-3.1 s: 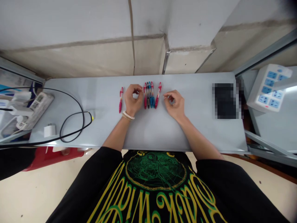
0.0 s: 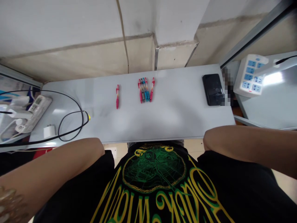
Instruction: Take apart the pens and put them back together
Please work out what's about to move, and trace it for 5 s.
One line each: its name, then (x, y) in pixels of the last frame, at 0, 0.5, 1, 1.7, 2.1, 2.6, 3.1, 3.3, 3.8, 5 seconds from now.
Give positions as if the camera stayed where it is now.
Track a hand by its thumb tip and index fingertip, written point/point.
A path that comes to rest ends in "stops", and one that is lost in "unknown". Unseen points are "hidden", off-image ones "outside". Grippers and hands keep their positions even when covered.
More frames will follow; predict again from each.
pink pen with pink grip: (152, 90) (152, 90) (152, 90) (153, 90) (158, 92) (144, 91) (143, 90) (141, 90) (143, 91) (139, 92)

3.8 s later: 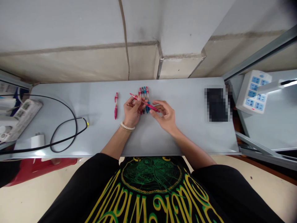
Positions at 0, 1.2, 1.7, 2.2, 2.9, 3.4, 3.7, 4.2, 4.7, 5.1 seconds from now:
left hand: (142, 98)/(141, 99) (134, 92)/(132, 95) (145, 100)/(140, 92) (147, 101)/(144, 98) (137, 94)/(134, 94) (138, 96)/(135, 95) (146, 100)/(143, 99) (149, 103)/(146, 101) (146, 101)/(143, 99) (145, 100)/(141, 99)
right hand: (150, 110)/(151, 105) (151, 110)/(148, 108) (153, 108)/(151, 106) (153, 109)/(155, 109) (157, 105)/(156, 112) (152, 108)/(152, 111) (152, 110)/(151, 111) (153, 108)/(151, 110) (153, 109)/(154, 108) (153, 109)/(154, 108)

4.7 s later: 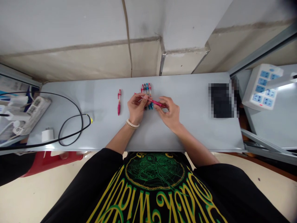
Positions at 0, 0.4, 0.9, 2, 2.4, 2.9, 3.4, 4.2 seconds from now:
pink pen with pink grip: (149, 100) (148, 99) (146, 101) (125, 94) (123, 95) (127, 99) stops
pink pen with blue grip: (150, 95) (150, 95) (150, 95) (150, 95) (152, 97) (148, 94) (145, 97) (144, 97)
left hand: (149, 96)/(145, 95) (147, 95)/(144, 95) (147, 95)/(143, 94) (127, 95)/(126, 87) (126, 97)/(124, 90) (143, 93)/(142, 91) (145, 94)/(142, 95) (143, 93)/(140, 95)
right hand: (155, 104)/(156, 104) (156, 105)/(156, 104) (156, 105)/(156, 103) (153, 106)/(150, 103) (153, 106)/(152, 106) (155, 105)/(154, 101) (154, 105)/(149, 103) (154, 105)/(154, 102)

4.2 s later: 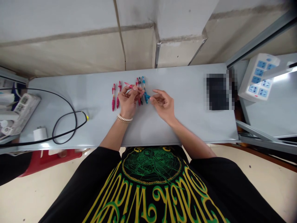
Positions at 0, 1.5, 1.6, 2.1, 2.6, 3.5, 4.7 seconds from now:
left hand: (137, 86)/(134, 89) (125, 83)/(126, 83) (125, 82)/(126, 84) (125, 82)/(127, 85) (127, 84)/(128, 84) (129, 84)/(131, 86) (130, 83)/(131, 86)
right hand: (149, 98)/(149, 96) (146, 108)/(141, 102) stops

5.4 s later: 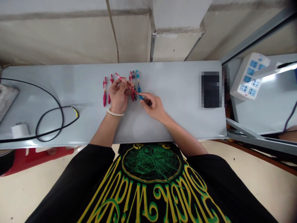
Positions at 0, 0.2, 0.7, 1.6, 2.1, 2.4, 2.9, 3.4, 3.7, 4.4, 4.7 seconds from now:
left hand: (126, 77)/(125, 80) (133, 79)/(130, 83) (137, 83)/(134, 85) (131, 81)/(130, 83) (132, 80)/(130, 83) (132, 79)/(130, 84) (133, 81)/(130, 84) (133, 81)/(130, 84) (133, 81)/(129, 84) (134, 83)/(132, 86) (134, 83)/(132, 86)
right hand: (140, 100)/(136, 95) (139, 101)/(136, 95) (141, 96)/(143, 95) (143, 94)/(144, 90) (142, 97)/(142, 96) (142, 96)/(142, 96) (144, 95)/(144, 98) (143, 95)/(144, 99) (143, 95)/(144, 99) (139, 98)/(142, 103) (138, 98)/(143, 104)

